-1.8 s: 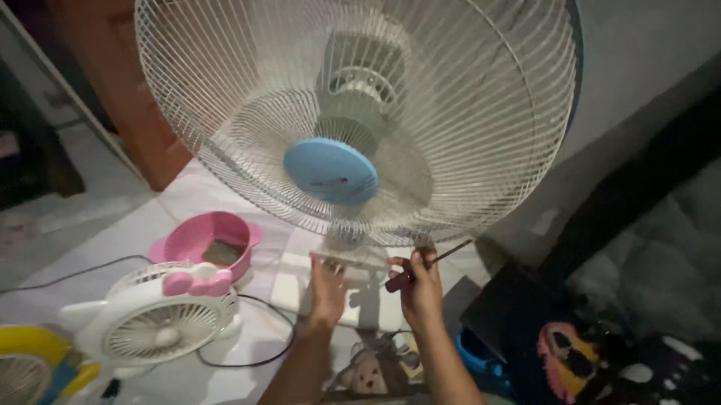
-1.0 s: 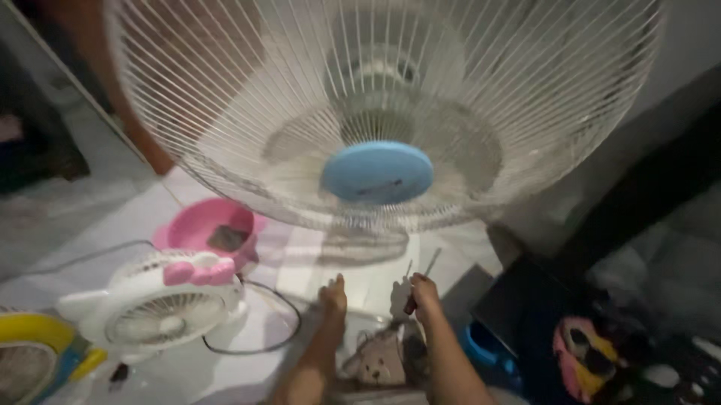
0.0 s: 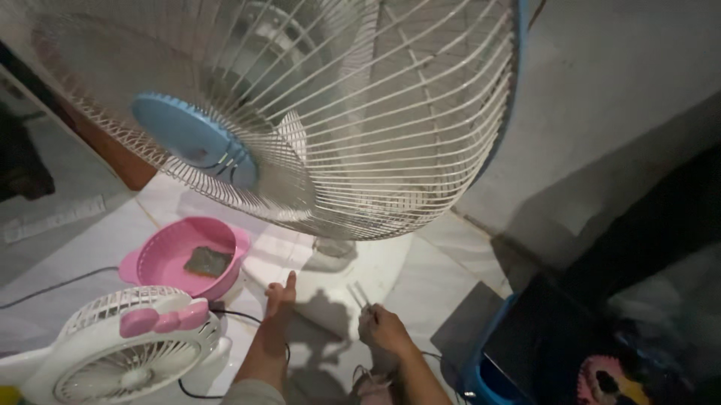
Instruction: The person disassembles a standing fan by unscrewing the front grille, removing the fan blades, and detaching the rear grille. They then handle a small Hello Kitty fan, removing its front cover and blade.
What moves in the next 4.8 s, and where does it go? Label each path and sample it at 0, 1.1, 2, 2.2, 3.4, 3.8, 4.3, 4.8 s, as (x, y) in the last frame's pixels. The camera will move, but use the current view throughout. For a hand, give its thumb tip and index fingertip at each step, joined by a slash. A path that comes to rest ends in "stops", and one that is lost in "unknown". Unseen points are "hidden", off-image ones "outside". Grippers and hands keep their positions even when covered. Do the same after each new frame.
screwdriver with purple handle: (370, 306) (462, 270) (464, 264) (466, 258) (471, 257) (466, 257) (462, 265) (454, 251)
white wire front grille with blue cap: (248, 124) (231, 122) (234, 126) (234, 127) (207, 137) (218, 141) (239, 131) (303, 125)
large white and blue standing fan: (287, 73) (280, 78) (287, 91) (287, 92) (301, 125) (310, 134) (327, 128) (338, 128)
left hand: (295, 275)/(269, 271) (356, 236)/(358, 224) (361, 233)/(361, 221) (362, 235)/(362, 222) (349, 235)/(347, 224) (349, 236)/(354, 228) (351, 232)/(355, 222) (367, 224)/(368, 219)
right hand: (368, 323)/(371, 318) (472, 279)/(494, 268) (475, 272)/(496, 259) (476, 265)/(495, 246) (490, 265)/(512, 251) (483, 263)/(503, 251) (489, 268)/(497, 261) (488, 263)/(483, 254)

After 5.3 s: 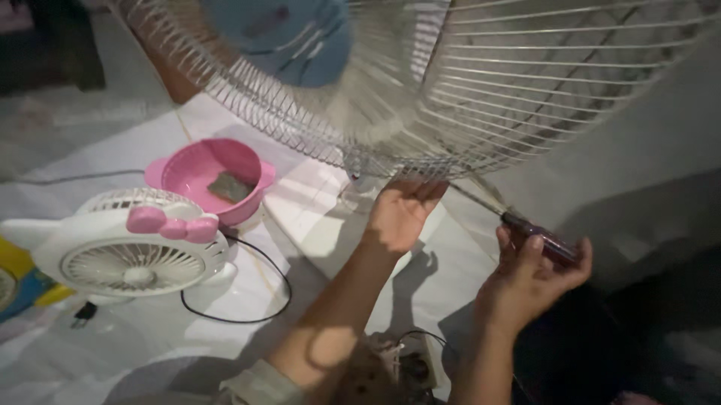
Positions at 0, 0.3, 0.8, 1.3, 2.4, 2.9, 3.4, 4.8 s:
screwdriver with purple handle: (520, 226) (536, 231) (541, 192) (526, 195) (532, 195) (536, 195) (482, 193) (455, 177)
white wire front grille with blue cap: (338, 51) (290, 28) (257, 26) (291, 56) (291, 60) (308, 58) (335, 76) (282, 51)
large white and blue standing fan: (394, 62) (392, 46) (372, 59) (374, 78) (379, 81) (396, 85) (403, 87) (385, 77)
left hand: (408, 181)/(412, 179) (406, 177)/(409, 167) (393, 175)/(396, 166) (393, 179)/(393, 169) (394, 178)/(397, 170) (405, 165)/(404, 154) (412, 162)/(411, 154) (407, 168)/(410, 164)
right hand: (537, 240)/(582, 240) (553, 239)/(603, 250) (562, 192)/(607, 197) (549, 188)/(580, 201) (525, 205)/(589, 207) (553, 198)/(596, 195) (478, 175)/(523, 166) (440, 158)/(464, 140)

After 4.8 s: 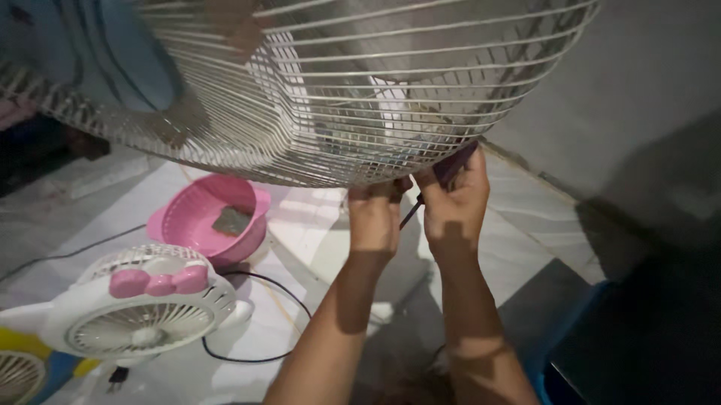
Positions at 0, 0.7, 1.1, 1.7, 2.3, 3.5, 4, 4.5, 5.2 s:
screwdriver with purple handle: (439, 178) (436, 180) (437, 180) (435, 179) (437, 182) (435, 178) (421, 204) (397, 230) (397, 219)
white wire front grille with blue cap: (208, 73) (157, 46) (158, 44) (159, 45) (159, 57) (165, 57) (183, 43) (231, 36) (219, 24)
large white and blue standing fan: (338, 73) (323, 41) (330, 41) (328, 40) (327, 49) (328, 60) (308, 18) outside outside
left hand: (388, 173)/(390, 167) (386, 177)/(390, 163) (387, 172)/(392, 161) (386, 173)/(385, 156) (384, 174)/(386, 160) (383, 179)/(382, 164) (386, 173)/(382, 157) (171, 187)/(202, 142) (174, 174)/(191, 136)
right hand: (415, 159)/(441, 130) (415, 170)/(421, 154) (415, 170)/(421, 154) (411, 174)/(426, 159) (410, 174)/(426, 164) (412, 170)/(426, 151) (408, 166)/(416, 153) (398, 184)/(406, 190) (404, 183)/(404, 179)

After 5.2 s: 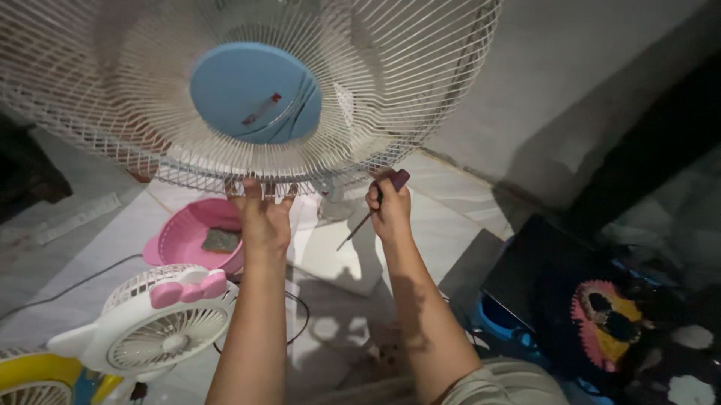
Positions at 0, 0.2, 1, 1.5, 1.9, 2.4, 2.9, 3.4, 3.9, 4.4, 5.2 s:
screwdriver with purple handle: (377, 202) (376, 200) (378, 200) (377, 202) (374, 204) (375, 204) (375, 201) (375, 195) (375, 199) (373, 208) (417, 191)
white wire front grille with blue cap: (256, 88) (250, 84) (242, 86) (239, 85) (239, 85) (239, 85) (241, 87) (236, 93) (235, 96) (246, 96) (259, 68)
large white and blue standing fan: (287, 45) (267, 17) (261, 8) (262, 10) (262, 10) (263, 15) (263, 17) (257, 14) (261, 12) (267, 27) (263, 11)
left hand: (250, 184)/(239, 161) (250, 185)/(248, 163) (242, 191)/(245, 161) (242, 192)/(241, 161) (243, 192)/(244, 161) (242, 192)/(243, 160) (242, 192)/(248, 162) (238, 194)/(245, 175) (233, 191)/(242, 161) (141, 189)/(173, 158) (142, 163)/(126, 153)
right hand: (379, 178)/(378, 175) (375, 173)/(381, 175) (374, 176)/(380, 176) (374, 178)/(378, 177) (372, 181)/(378, 171) (374, 182)/(379, 175) (376, 174)/(378, 174) (376, 168)/(378, 167) (377, 176)/(379, 163) (376, 184)/(380, 164) (414, 166)/(438, 140)

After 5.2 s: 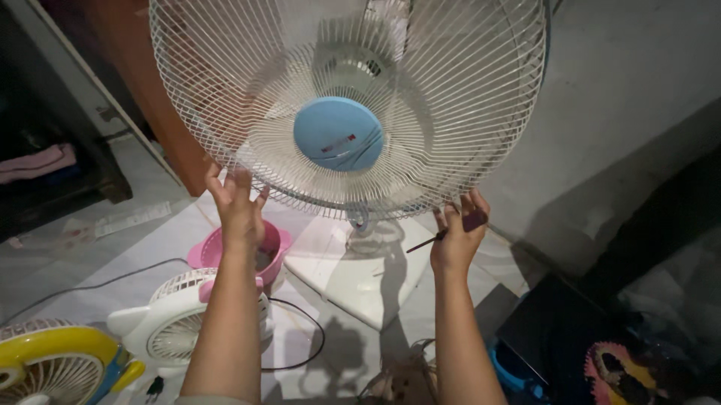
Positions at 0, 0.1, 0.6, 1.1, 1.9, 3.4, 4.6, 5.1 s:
screwdriver with purple handle: (451, 230) (450, 231) (457, 223) (488, 201) (495, 224) outside hidden outside
white wire front grille with blue cap: (341, 113) (339, 114) (309, 121) (306, 112) (304, 163) (315, 314) outside outside
large white and blue standing fan: (355, 73) (351, 75) (348, 77) (343, 77) (375, 73) stops
left hand: (239, 171)/(222, 162) (245, 169)/(218, 166) (428, 248)/(422, 247) (480, 202)/(493, 173) (482, 212)/(483, 201) (242, 310)/(226, 281) unknown
right hand: (451, 207)/(474, 189) (449, 209)/(473, 189) (463, 195)/(462, 184) (466, 187)/(465, 181) (478, 204)/(493, 179) outside/(268, 398) unknown

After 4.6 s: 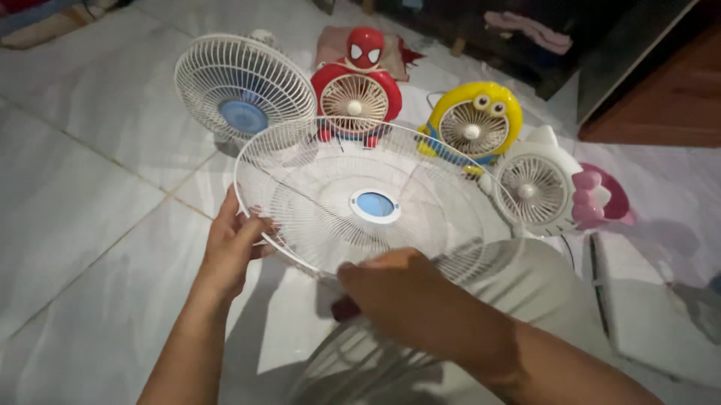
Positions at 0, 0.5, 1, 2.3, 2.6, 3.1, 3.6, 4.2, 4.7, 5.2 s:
screwdriver with purple handle: (349, 307) (428, 194) (546, 134) outside outside outside hidden hidden hidden hidden
white wire front grille with blue cap: (375, 204) (372, 199) (377, 183) (377, 183) (377, 183) (377, 183) (377, 183) hidden hidden hidden
left hand: (265, 222)/(248, 180) (308, 220)/(295, 198) (353, 186)/(346, 161) outside outside outside outside outside outside outside
right hand: (354, 288)/(359, 295) (415, 197)/(432, 194) (530, 145)/(541, 131) outside outside outside (556, 295)/(561, 299) (665, 254)/(670, 246) outside outside

